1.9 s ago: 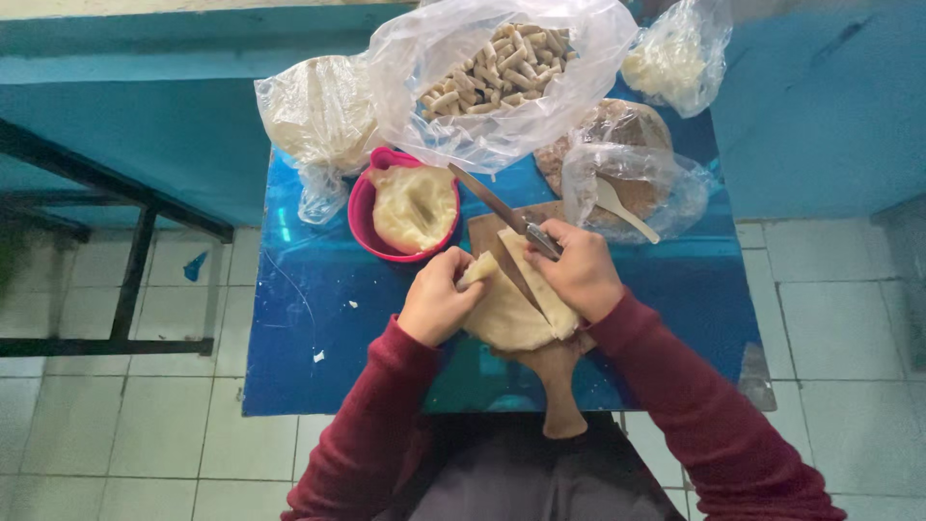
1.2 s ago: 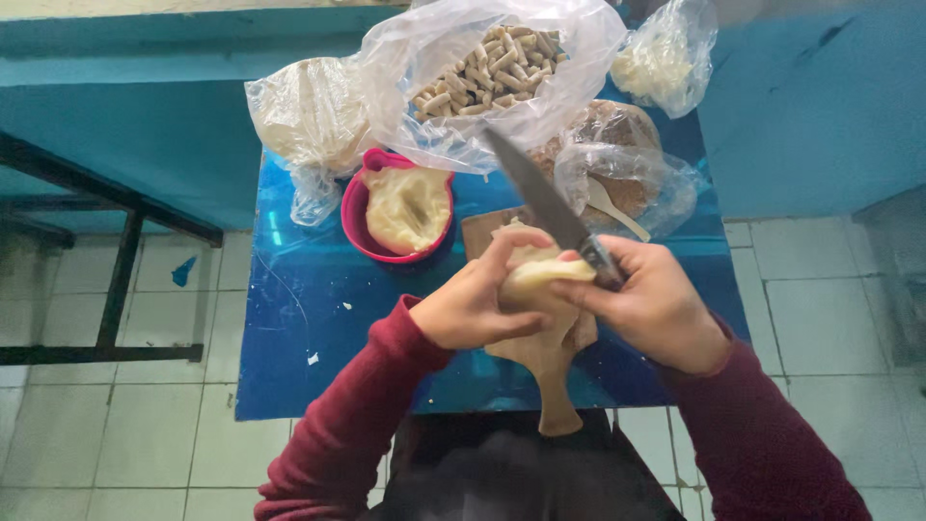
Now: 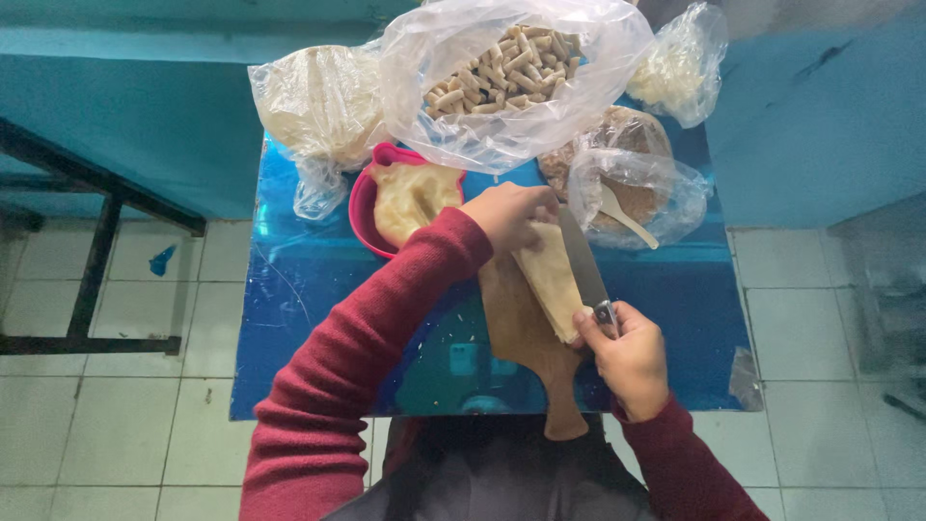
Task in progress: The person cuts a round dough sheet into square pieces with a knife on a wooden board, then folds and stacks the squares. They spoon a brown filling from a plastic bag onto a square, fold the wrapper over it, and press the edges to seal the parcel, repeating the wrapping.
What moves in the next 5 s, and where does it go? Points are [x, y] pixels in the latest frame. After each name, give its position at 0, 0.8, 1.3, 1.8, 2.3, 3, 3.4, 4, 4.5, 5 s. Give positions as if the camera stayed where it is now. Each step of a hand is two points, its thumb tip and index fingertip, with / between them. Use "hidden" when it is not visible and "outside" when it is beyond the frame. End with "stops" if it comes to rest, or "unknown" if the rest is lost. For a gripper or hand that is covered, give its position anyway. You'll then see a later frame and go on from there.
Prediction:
kitchen knife: [587, 278] [645, 314] [701, 306] [615, 334] [616, 319] [537, 350] [530, 358] [515, 372] [518, 379] [577, 431]
stack of dough sheets: [551, 278] [549, 313] [592, 259] [512, 316] [549, 297] [508, 338] [508, 329] [513, 335] [525, 344] [534, 351]
left hand: [538, 251]/[551, 211] [524, 289]/[525, 260] [558, 264]/[527, 194] [478, 349]/[436, 290] [537, 315]/[541, 242] [462, 358]/[519, 278] [452, 352]/[514, 311] [497, 346]/[502, 337] [496, 343]/[513, 331] [502, 342]/[528, 328]
right hand: [578, 314]/[583, 325] [621, 344]/[631, 366] [665, 336]/[673, 356] [632, 374]/[630, 370] [627, 364]/[621, 367] [558, 384]/[565, 372] [546, 388]/[559, 382] [520, 390]/[545, 396] [522, 395]/[545, 397] [622, 494]/[640, 483]

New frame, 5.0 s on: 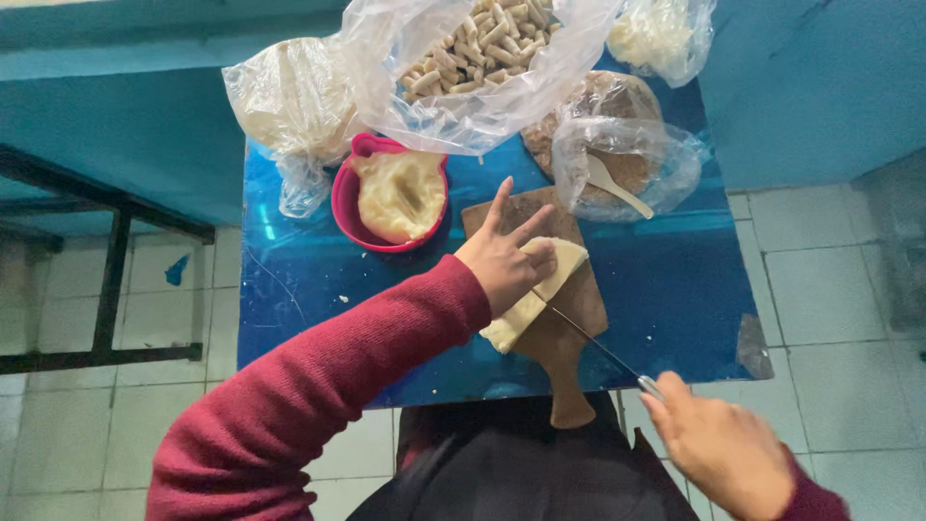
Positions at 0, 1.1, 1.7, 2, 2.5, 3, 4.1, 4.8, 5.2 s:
kitchen knife: [605, 352] hidden [707, 171] stops
stack of dough sheets: [561, 262] [501, 244] [501, 244] [501, 244] [501, 244] [501, 244] [554, 218] [535, 206] [532, 208]
stack of dough sheets: [509, 323] [494, 283] [417, 148] [322, 189] hidden hidden hidden hidden hidden
plastic bag of dough sheets: [292, 106] [292, 106] [292, 106] [280, 80] [268, 68] [290, 76] [306, 85] stops
left hand: [526, 274]/[550, 260] [505, 301]/[485, 270] [312, 159]/[295, 151] [239, 87]/[233, 86] [247, 123]/[235, 114] [303, 156]/[308, 129] [507, 279]/[496, 237] [518, 203]/[548, 186] [519, 206]/[549, 194]
right hand: [652, 403]/[668, 393] [625, 210]/[640, 140] [423, 147]/[404, 142] [311, 180]/[288, 173] [202, 75]/[194, 67] [308, 149]/[310, 130] [558, 234]/[552, 215] [558, 200]/[557, 179] [556, 209]/[555, 194]

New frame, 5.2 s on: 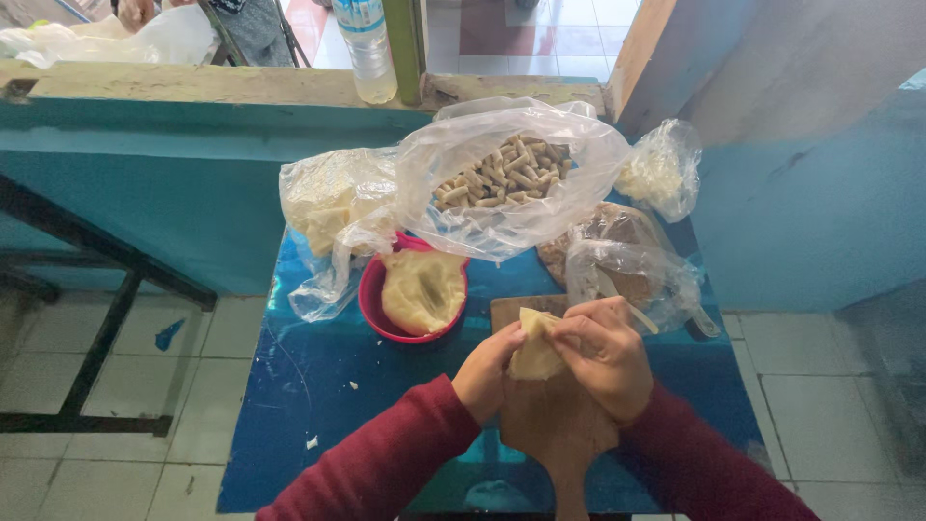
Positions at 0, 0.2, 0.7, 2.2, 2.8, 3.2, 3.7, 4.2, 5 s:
stack of dough sheets: [535, 346] [532, 345] [514, 326] [491, 310] [522, 324] [527, 336] [522, 323] [487, 300] [531, 341]
thin dough wrapper: hidden hidden [539, 360] [538, 336] [536, 329] stops
left hand: [521, 333]/[550, 324] [522, 329]/[550, 324] [505, 322]/[518, 307] [487, 313]/[490, 285] [496, 312]/[523, 297] [508, 319]/[535, 307] [507, 314]/[519, 294] [473, 299]/[485, 279] [523, 331]/[543, 320]
right hand: [557, 342]/[557, 328] [555, 348]/[553, 336] [560, 360]/[573, 351] [545, 369]/[547, 345] [552, 342]/[555, 327] [552, 352]/[560, 346] [548, 357]/[548, 347] [544, 346]/[541, 307] [549, 340]/[538, 312]

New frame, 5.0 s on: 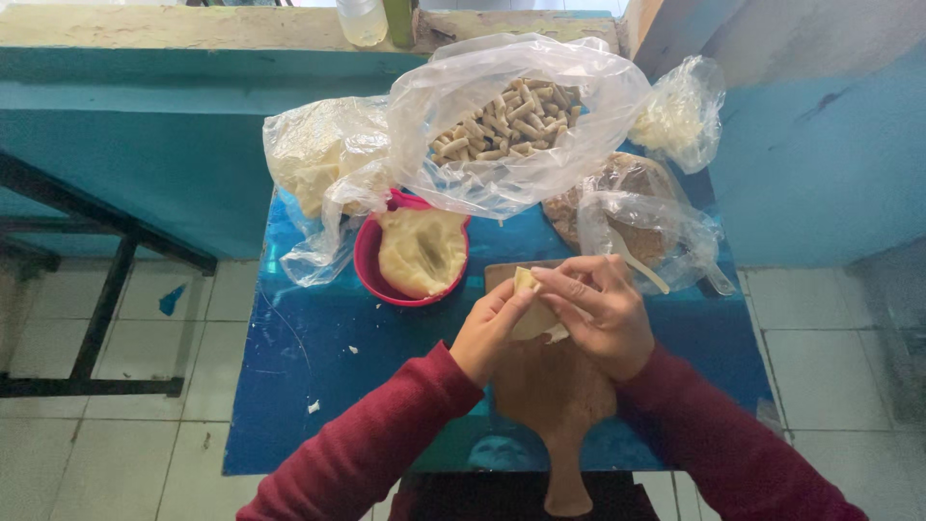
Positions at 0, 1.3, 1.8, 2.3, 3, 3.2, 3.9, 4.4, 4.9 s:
stack of dough sheets: [531, 305] [497, 270] [501, 273] [502, 275] [533, 310] [529, 308] [492, 269] [495, 272] [532, 306]
thin dough wrapper: hidden hidden hidden hidden hidden hidden [567, 345] [545, 353] [545, 362]
left hand: [524, 293]/[545, 281] [474, 262]/[491, 240] [480, 265]/[497, 244] [481, 267]/[498, 247] [518, 297]/[550, 282] [513, 290]/[543, 278] [481, 271]/[487, 242] [483, 269]/[489, 241] [518, 295]/[543, 281]
right hand: [551, 303]/[539, 274] [551, 319]/[535, 284] [550, 320]/[543, 272] [556, 324]/[542, 275] [554, 312]/[556, 296] [555, 321]/[554, 307] [554, 358]/[551, 331] [558, 334]/[552, 301] [556, 314]/[562, 292]

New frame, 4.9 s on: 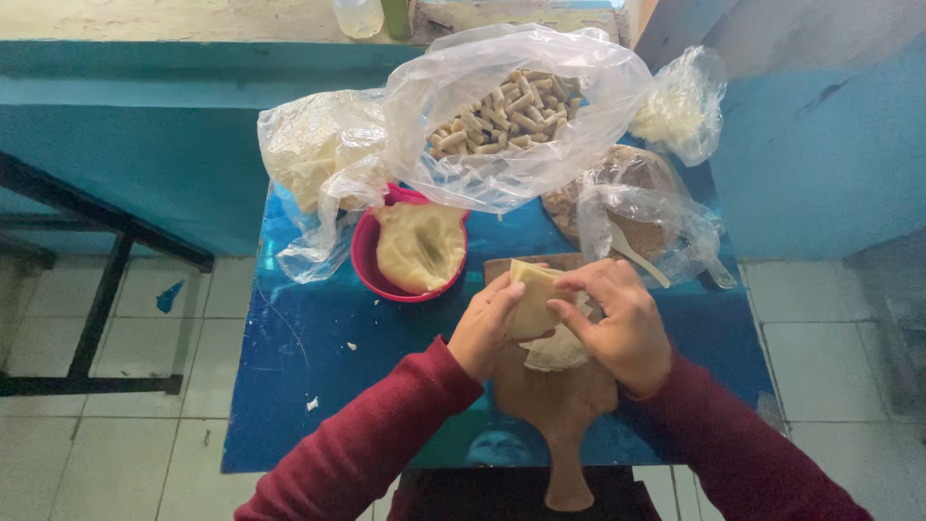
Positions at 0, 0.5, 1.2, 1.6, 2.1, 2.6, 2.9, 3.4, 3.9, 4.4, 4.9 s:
stack of dough sheets: [532, 298] [535, 303] [535, 306] [519, 282] [497, 267] [528, 290] [534, 308] [539, 312] [528, 290] [498, 269] [299, 148]
thin dough wrapper: hidden hidden hidden [536, 322] [556, 360] stops
thin dough wrapper: hidden hidden hidden hidden hidden hidden hidden hidden [542, 325] [559, 374] [566, 370]
left hand: [518, 287]/[543, 273] [527, 300]/[551, 279] [530, 301]/[550, 281] [504, 272]/[517, 251] [479, 263]/[488, 234] [503, 281]/[527, 260] [525, 310]/[552, 280] [536, 315]/[558, 289] [517, 289]/[532, 265] [489, 272]/[498, 239] [278, 142]/[284, 115]
right hand: [557, 307]/[563, 284] [556, 308]/[561, 293] [564, 320]/[548, 299] [553, 337]/[553, 329] [563, 354]/[558, 326] [570, 330]/[574, 306] [557, 315]/[560, 300] [560, 323]/[565, 306] [570, 338]/[573, 328] [574, 367]/[555, 324] [578, 338]/[581, 288]

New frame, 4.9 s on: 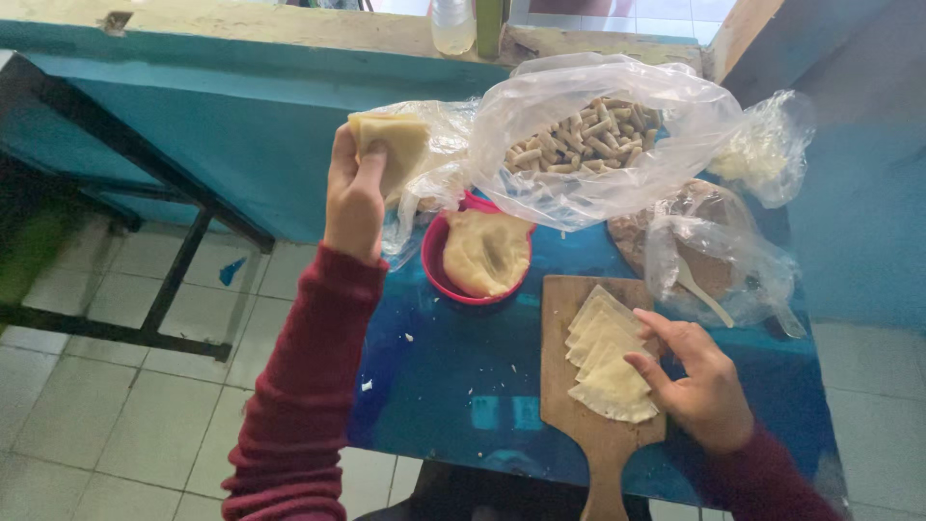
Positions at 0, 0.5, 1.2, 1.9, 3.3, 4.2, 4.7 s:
stack of dough sheets: [391, 148] [408, 167] stops
left hand: [377, 140]/[385, 117] [423, 190]/[405, 162] [435, 244]/[424, 251] [444, 251]/[441, 248] [591, 392]/[574, 387] [577, 381]/[573, 322] [568, 392]/[555, 327]
right hand: [629, 361]/[639, 312] [543, 330]/[523, 262] [512, 301]/[502, 243] [608, 336]/[595, 310] [632, 390]/[661, 350] [626, 397]/[585, 369] [623, 405]/[583, 370]

